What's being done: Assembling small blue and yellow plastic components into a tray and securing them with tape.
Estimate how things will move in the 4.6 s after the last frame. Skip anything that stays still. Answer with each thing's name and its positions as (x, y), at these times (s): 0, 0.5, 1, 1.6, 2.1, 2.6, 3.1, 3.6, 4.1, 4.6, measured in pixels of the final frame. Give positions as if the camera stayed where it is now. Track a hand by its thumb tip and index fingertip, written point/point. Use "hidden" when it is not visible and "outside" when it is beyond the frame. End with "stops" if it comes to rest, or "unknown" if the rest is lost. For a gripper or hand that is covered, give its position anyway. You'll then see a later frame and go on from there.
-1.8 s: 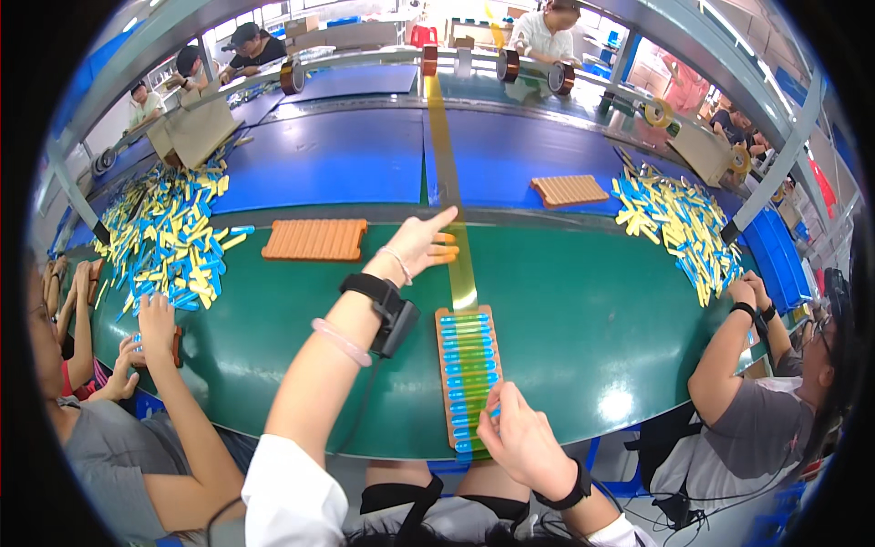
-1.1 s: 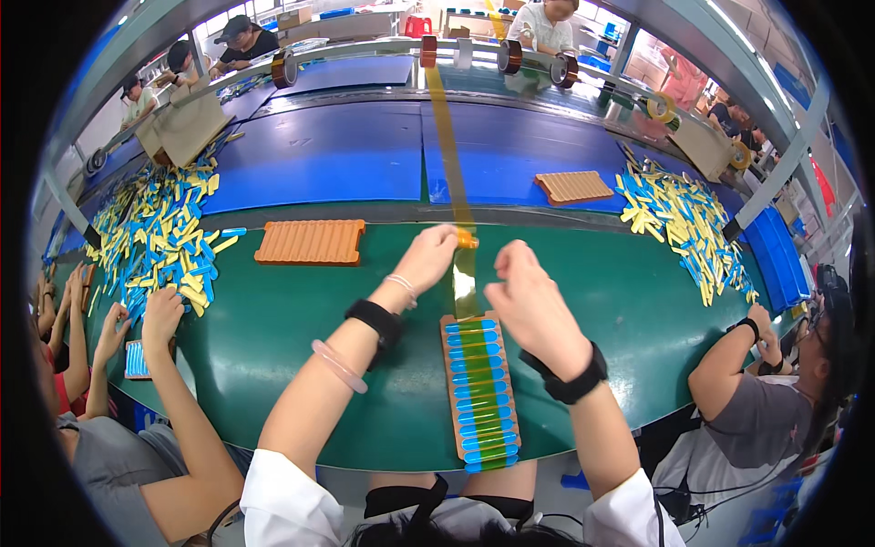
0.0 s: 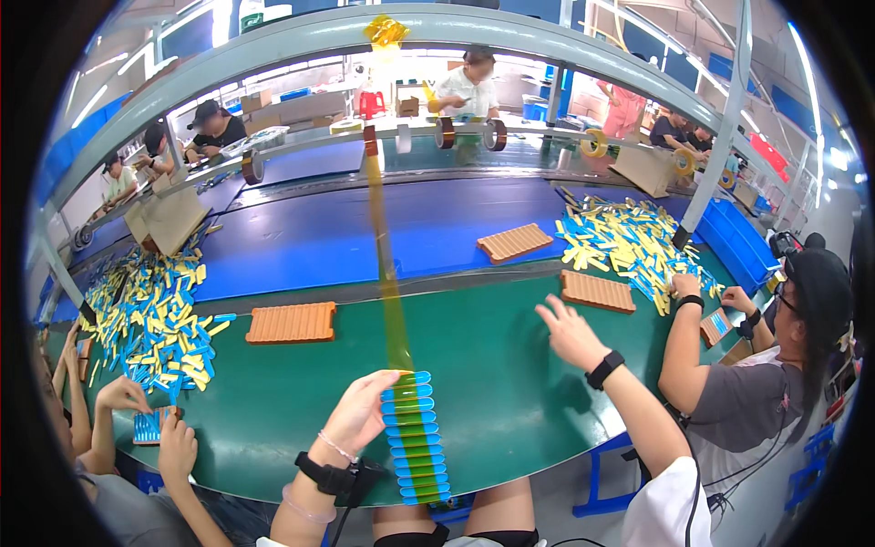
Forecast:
amber tape strip with blue plastic pieces: (414, 431) (416, 439) (449, 476) (429, 386) (427, 394) (430, 398) (443, 425) (446, 425) (448, 438) (448, 438)
left hand: (393, 366)/(415, 373) (401, 376)/(401, 384) (448, 475)/(445, 472) (414, 423)/(412, 421) (434, 433)/(431, 431) (449, 438)/(446, 436) (437, 462)/(435, 460) (437, 474)/(435, 473) stops
right hand: (554, 334)/(540, 309) (414, 377)/(415, 389) (462, 472)/(460, 471) (465, 469)/(464, 467) (460, 471)/(460, 468) (461, 470)/(461, 468) (465, 465)/(468, 465) (467, 474)/(469, 472) stops

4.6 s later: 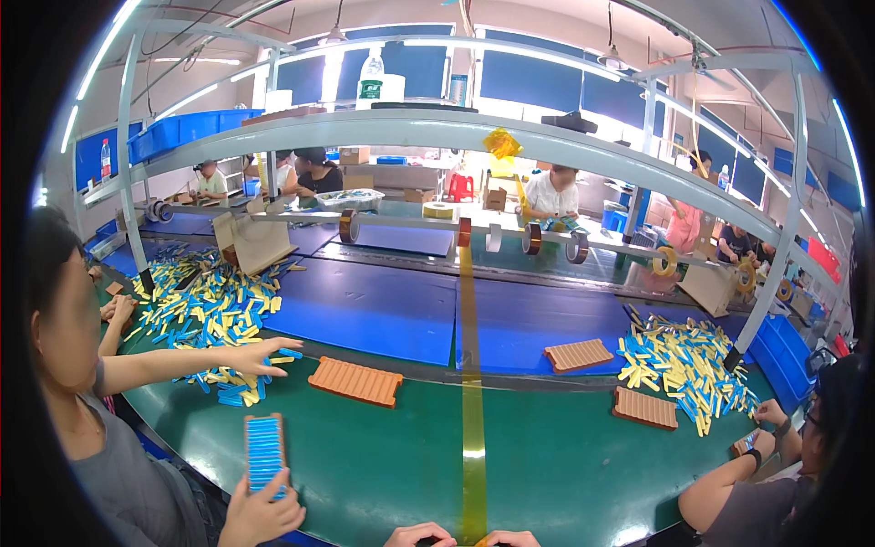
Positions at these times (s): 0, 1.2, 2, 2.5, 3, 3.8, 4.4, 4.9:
orange grooved tray: (265, 457) (363, 479) (448, 507) (472, 495) stops
amber tape strip with blue plastic pieces: (474, 517) outside outside (477, 524) (472, 519) (472, 509) stops
left hand: (451, 542)/(449, 542) (375, 528)/(322, 493) outside/(425, 534) outside/(448, 526) outside/(464, 532) outside/(471, 535) (415, 474)/(460, 449) (414, 476)/(463, 455)
right hand: outside outside outside outside/(508, 545) outside/(508, 545) (492, 520)/(503, 513) (486, 525)/(499, 518) (484, 525)/(498, 518)

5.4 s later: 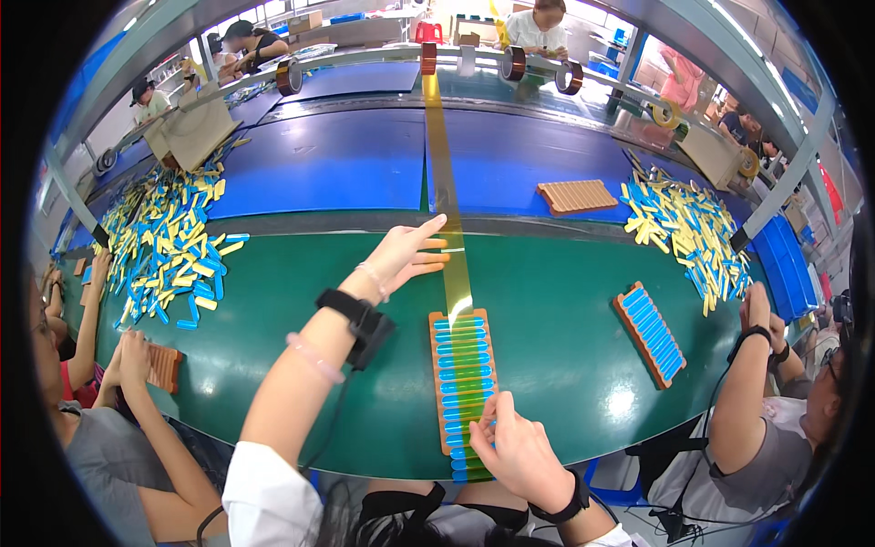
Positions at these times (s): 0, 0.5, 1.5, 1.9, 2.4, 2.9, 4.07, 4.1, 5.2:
orange grooved tray: (465, 380) (465, 380) (399, 335) (281, 250) stops
orange grooved tray: (649, 335) (649, 335) (649, 335) (651, 334) (554, 396) (428, 380) (450, 415) (452, 422) (471, 406)
amber tape strip with blue plastic pieces: (466, 386) (472, 396) (496, 397) (496, 397) (433, 398) (377, 396) (480, 500) (478, 501) (475, 427)
left hand: (436, 226)/(435, 227) (457, 238)/(453, 242) (372, 323)/(399, 306) (432, 329)/(414, 293) (397, 316)/(409, 315) (355, 304)/(365, 309) (444, 487)/(422, 450) (446, 493)/(424, 455) (453, 492)/(485, 482)
right hand: (473, 427)/(491, 413) (453, 302)/(468, 281) (632, 372)/(658, 329) (659, 392)/(701, 345) (547, 464)/(611, 408) (432, 401)/(458, 360) (487, 497)/(499, 484) (488, 497)/(499, 484) (509, 476)/(528, 467)

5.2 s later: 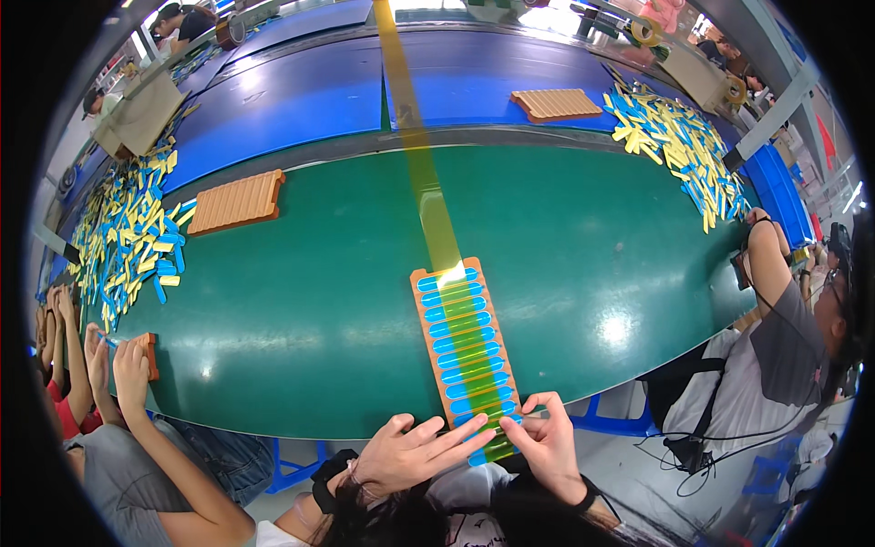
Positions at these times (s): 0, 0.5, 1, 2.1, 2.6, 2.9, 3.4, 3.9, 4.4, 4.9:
orange grooved tray: (465, 345) (465, 345) (465, 345) (492, 277) (655, 179) stops
amber tape strip with blue plastic pieces: (470, 366) (466, 342) (463, 345) (383, 370) (416, 370) (417, 377) (445, 433) (467, 420) stops
left hand: (456, 446)/(489, 432) (450, 414)/(468, 396) (427, 163)/(434, 171) (346, 226)/(393, 260) (388, 308)/(396, 314) (385, 313)/(386, 320) (447, 440)/(446, 439) (463, 429)/(461, 422) stops
right hand: (515, 420)/(535, 408) (493, 404)/(508, 379) (475, 395)/(490, 371) (509, 322)/(476, 257) (439, 288)/(447, 289) (398, 310)/(409, 321) (460, 440)/(466, 436) (480, 434)/(477, 431) stops

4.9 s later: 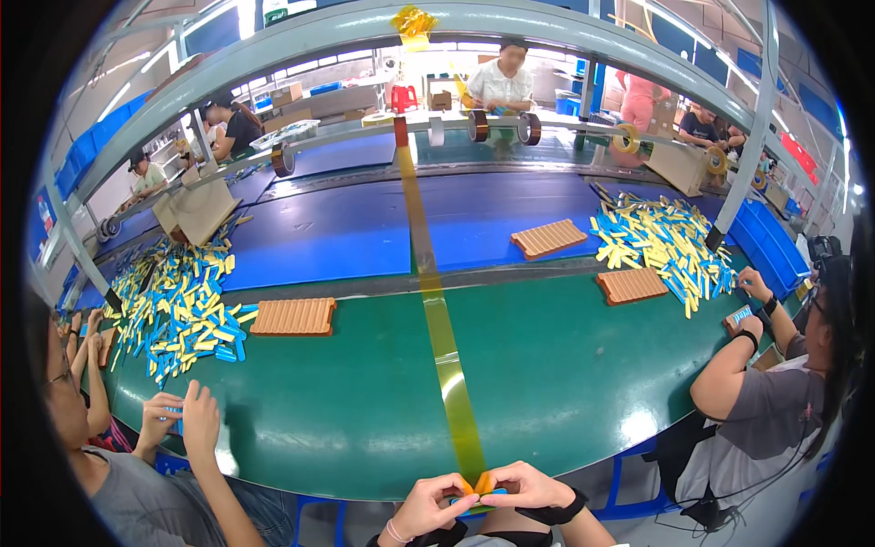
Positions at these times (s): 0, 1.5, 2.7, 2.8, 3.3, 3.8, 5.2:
orange grooved tray: (178, 423) (178, 423) (178, 423) (313, 417) (411, 441) (448, 438) (462, 423)
amber tape strip with blue plastic pieces: (477, 498) (477, 498) (484, 500) (487, 499) (492, 501) (489, 506) (468, 433)
right hand: (486, 501)/(482, 500) (486, 501)/(483, 500) (492, 499)/(492, 498) (493, 498)/(493, 496) (499, 498)/(502, 498) (507, 494)/(509, 487) (498, 462)/(509, 452)

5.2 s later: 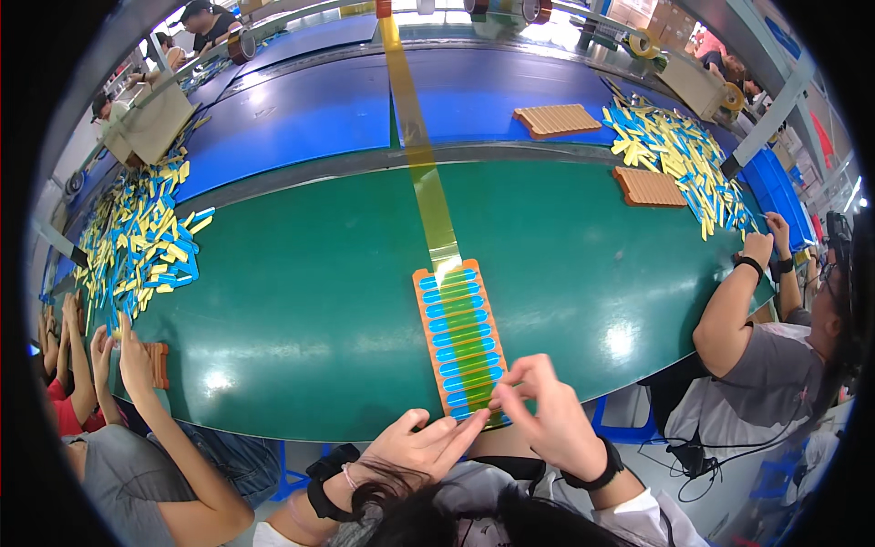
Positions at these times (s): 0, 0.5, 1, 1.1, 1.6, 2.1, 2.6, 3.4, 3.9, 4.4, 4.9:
orange grooved tray: (810, 283) (810, 283) (810, 283) (810, 283) (810, 283) (810, 283) (810, 283) (810, 283) (669, 260) (583, 345) (425, 350)
orange grooved tray: (461, 342) (461, 342) (461, 342) (461, 342) (461, 342) (316, 246) (242, 212) stops
amber tape strip with blue plastic pieces: (465, 350) (462, 347) (473, 347) (472, 348) (532, 306) (503, 337) (461, 355) (439, 422) (435, 423) (399, 427) (396, 445)
left hand: (455, 440)/(478, 415) (413, 168)/(411, 175) (439, 194)/(436, 200) (437, 191)/(434, 199) (429, 220)/(439, 183) (309, 251)/(327, 220) (452, 279)/(447, 282) (433, 425)/(425, 423) (429, 426)/(436, 405) (391, 427)/(388, 418) (376, 440)/(375, 437)
right hand: (504, 391)/(517, 378) (483, 396)/(501, 383) (447, 245)/(459, 231) (441, 229)/(454, 212) (587, 209)/(556, 217) (514, 252)/(495, 267) (470, 273)/(463, 286) (574, 367)/(576, 351) (674, 315)/(713, 268) (567, 421)/(634, 358) (439, 439)/(461, 399)

